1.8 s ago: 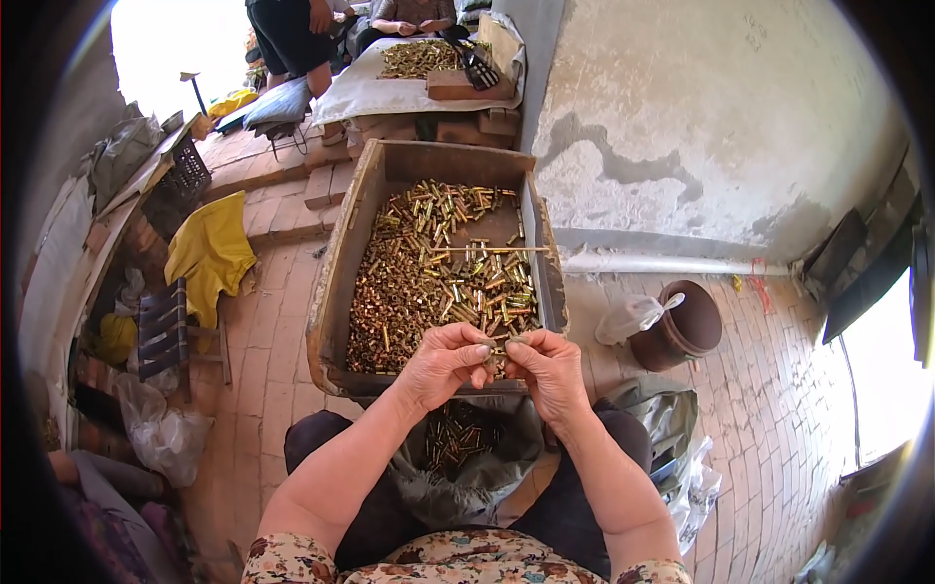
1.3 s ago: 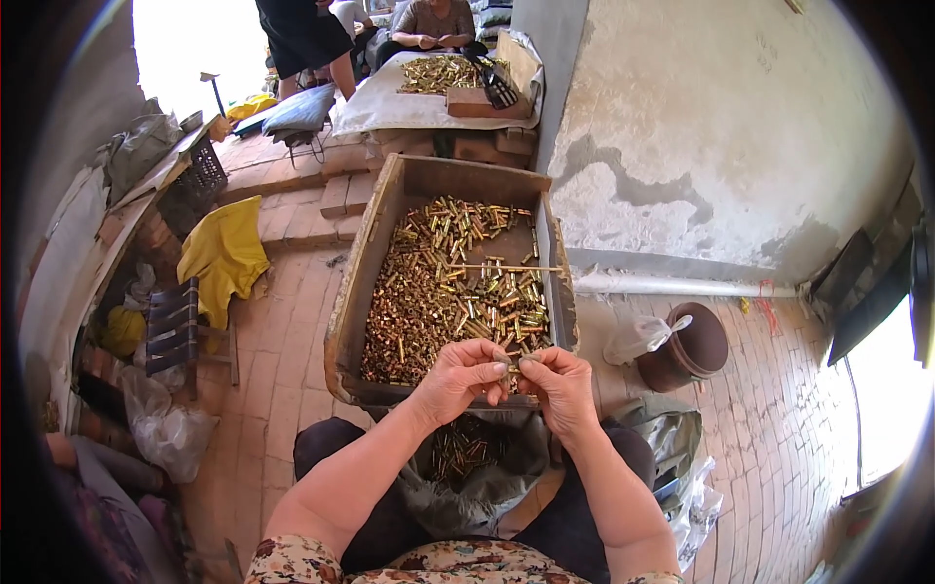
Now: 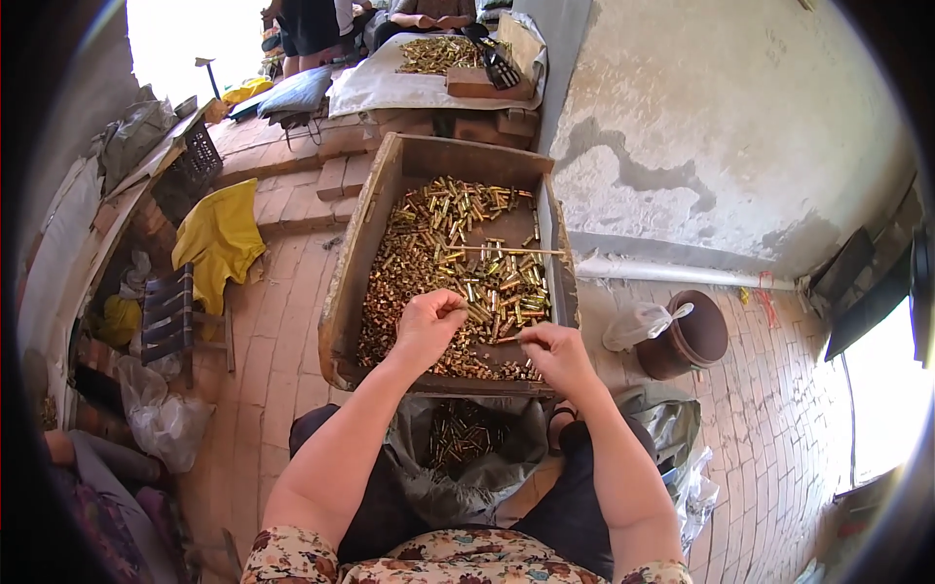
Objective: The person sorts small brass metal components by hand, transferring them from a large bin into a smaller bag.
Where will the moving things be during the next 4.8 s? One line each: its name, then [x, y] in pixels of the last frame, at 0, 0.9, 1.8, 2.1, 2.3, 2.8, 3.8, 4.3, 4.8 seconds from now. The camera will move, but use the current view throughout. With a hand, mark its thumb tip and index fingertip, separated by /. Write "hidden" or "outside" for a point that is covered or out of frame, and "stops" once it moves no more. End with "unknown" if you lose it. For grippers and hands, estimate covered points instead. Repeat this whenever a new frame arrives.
left hand: [463, 313]/[462, 311] [475, 346]/[481, 342] [484, 343]/[488, 336] [491, 345]/[492, 338] [494, 345]/[498, 341] [486, 335]/[493, 331] [488, 332]/[492, 335] [493, 338]/[497, 340] [493, 339]/[497, 340]

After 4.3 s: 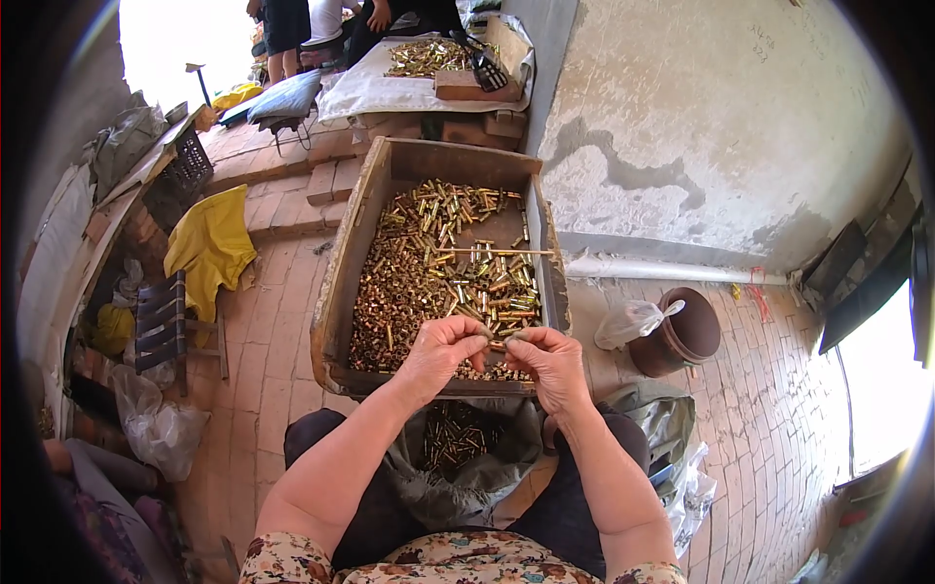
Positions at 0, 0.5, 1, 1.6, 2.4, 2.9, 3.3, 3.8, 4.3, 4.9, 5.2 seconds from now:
small brass component: [497, 345] [496, 344] [504, 349] [502, 353] [502, 352] [501, 351] [506, 357] [504, 349] [505, 349] [503, 359] [501, 363]
left hand: [483, 339]/[488, 341] [483, 340]/[488, 341] [491, 348]/[499, 346] [488, 347]/[493, 347] [485, 347]/[494, 346] [487, 349]/[494, 348] [491, 354]/[497, 355] [488, 348]/[492, 346] [486, 351]/[492, 346] [490, 360]/[494, 355] [490, 363]/[494, 358]

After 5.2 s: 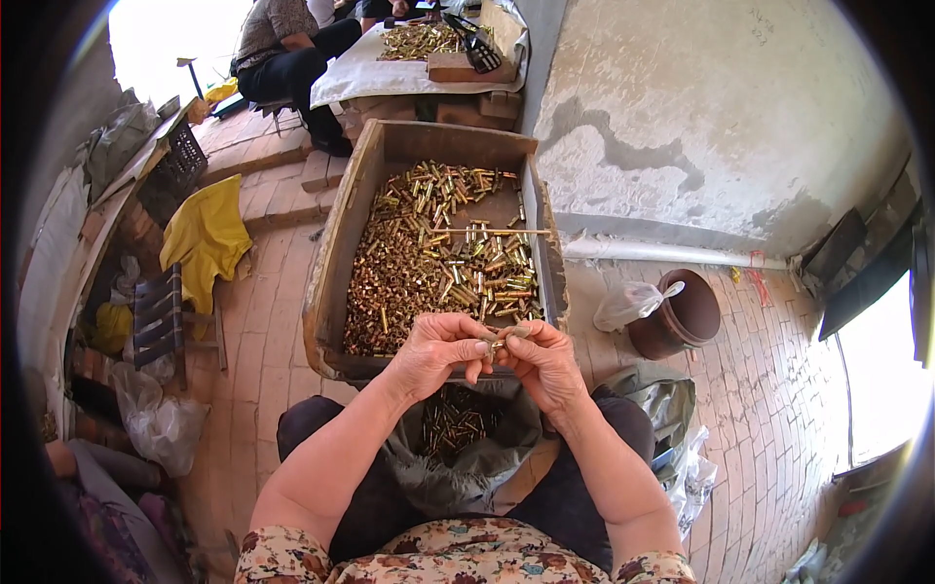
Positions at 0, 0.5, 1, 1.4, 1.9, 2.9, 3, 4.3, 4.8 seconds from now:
small brass component: [497, 345] [483, 406] hidden hidden hidden hidden hidden hidden hidden
small brass component: hidden hidden hidden hidden hidden [525, 320] [525, 321] [518, 317] [505, 326]
left hand: [485, 344]/[490, 339] [462, 325]/[468, 329] [472, 321]/[472, 318] [476, 330]/[479, 327] [483, 330]/[486, 327] [481, 324]/[483, 323] [481, 322]/[482, 322] [500, 314]/[506, 310] [495, 330]/[500, 325]
right hand: [516, 339]/[520, 333] [504, 381]/[497, 373] [503, 330]/[494, 324] [503, 333]/[501, 328] [516, 334]/[514, 323] [533, 317]/[534, 314] [534, 317]/[535, 314] [536, 320]/[538, 315] [522, 323]/[524, 320]

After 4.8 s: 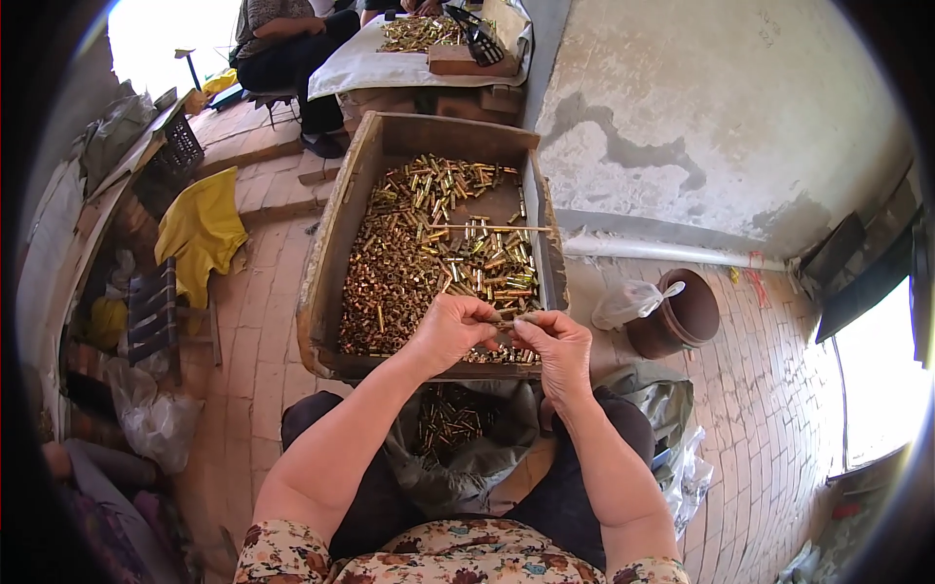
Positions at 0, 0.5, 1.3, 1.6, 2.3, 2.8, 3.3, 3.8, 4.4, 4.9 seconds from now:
small brass component: [504, 326] [503, 324] [500, 324] [503, 333] [494, 396] hidden hidden hidden hidden hidden
small brass component: hidden hidden hidden hidden hidden hidden hidden hidden [507, 332] [526, 320]
left hand: [494, 330]/[499, 325] [489, 318]/[494, 310] [489, 328]/[492, 323] [491, 337]/[491, 331] [487, 394]/[488, 394] [496, 332]/[502, 328] [493, 339]/[499, 333] [487, 340]/[487, 333] [485, 319]/[491, 318] [494, 331]/[502, 328]
right hand: [522, 323]/[524, 320] [523, 325]/[525, 320] [520, 323]/[523, 319] [524, 325]/[527, 321] [509, 388]/[504, 382] [536, 335]/[524, 324] [530, 345]/[529, 347] [526, 343]/[520, 343] [525, 343]/[514, 333] [537, 328]/[535, 320]

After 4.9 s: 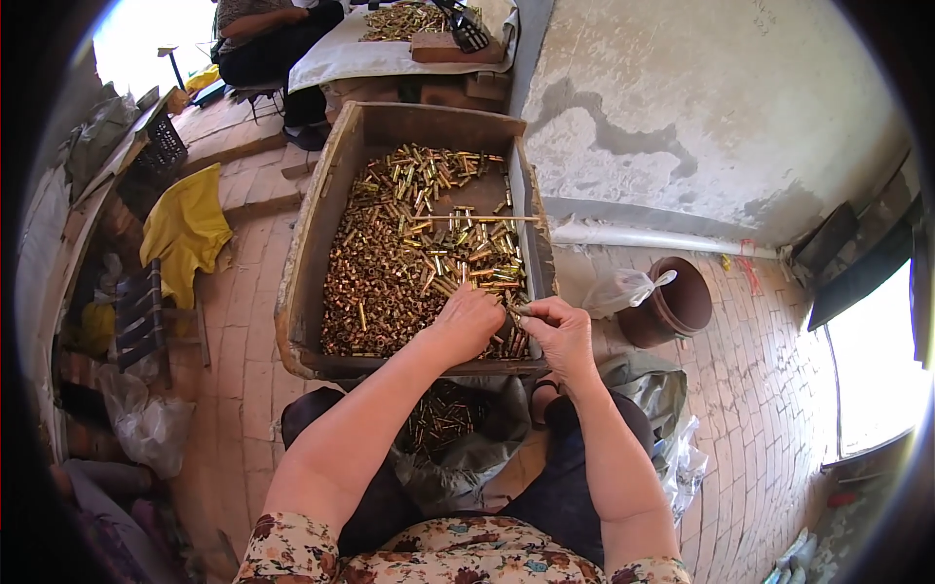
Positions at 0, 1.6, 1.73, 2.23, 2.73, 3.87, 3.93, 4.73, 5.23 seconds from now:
small brass component: [514, 314] [502, 322] [498, 322] [505, 322] [506, 325] [502, 338] [496, 338] [490, 333] hidden
left hand: [482, 325]/[490, 322] [488, 322]/[490, 319] [485, 326]/[487, 321] [493, 328]/[495, 323] [494, 331]/[500, 322] [485, 341]/[490, 336] [481, 339]/[486, 336] [469, 332]/[477, 330] [441, 312]/[442, 307]
right hand: [526, 322]/[524, 313] [516, 318]/[517, 311] [513, 318]/[516, 310] [518, 317]/[522, 310] [521, 320]/[525, 315] [512, 330]/[514, 327] [510, 330]/[511, 326] [507, 342]/[509, 337] [500, 330]/[498, 321]

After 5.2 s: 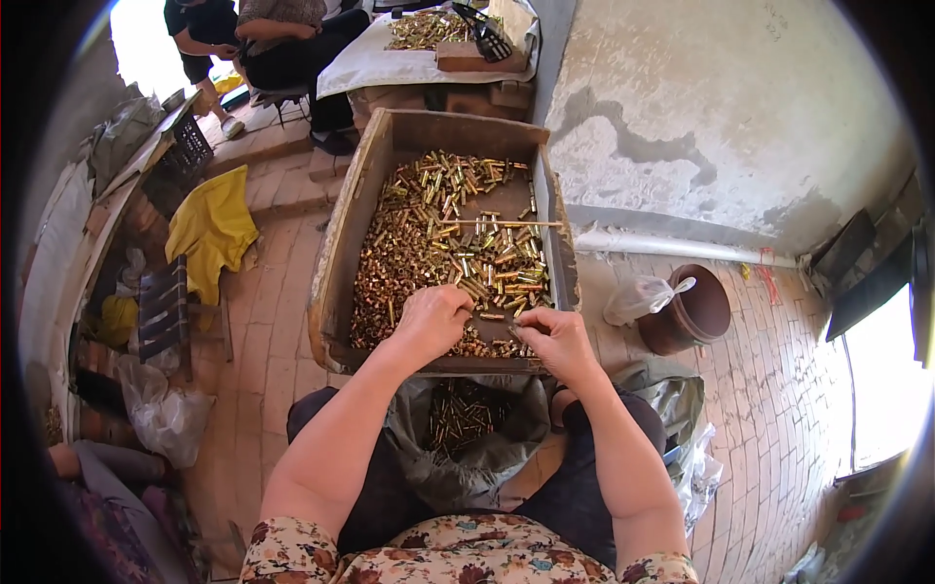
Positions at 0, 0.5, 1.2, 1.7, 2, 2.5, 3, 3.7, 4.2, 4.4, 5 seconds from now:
small brass component: hidden hidden hidden [502, 321] [496, 317] [501, 316] [502, 317] [505, 323] [512, 326] [512, 329] [506, 340]
left hand: [465, 313]/[466, 308] [465, 327]/[467, 323] [478, 322]/[481, 310] [488, 318]/[494, 313] [480, 312]/[489, 309] [485, 312]/[491, 310] [488, 314]/[492, 313] [494, 324]/[496, 320] [501, 327]/[507, 320] [501, 329]/[509, 324] [494, 340]/[497, 339]
right hand: [522, 331]/[520, 323] [500, 321]/[495, 312] [507, 318]/[501, 305] [510, 333]/[509, 320] [512, 328]/[509, 318] [520, 317]/[519, 311] [522, 315]/[524, 309] [519, 321]/[524, 315] [530, 323]/[537, 317] [530, 326]/[536, 320] [524, 336]/[529, 329]

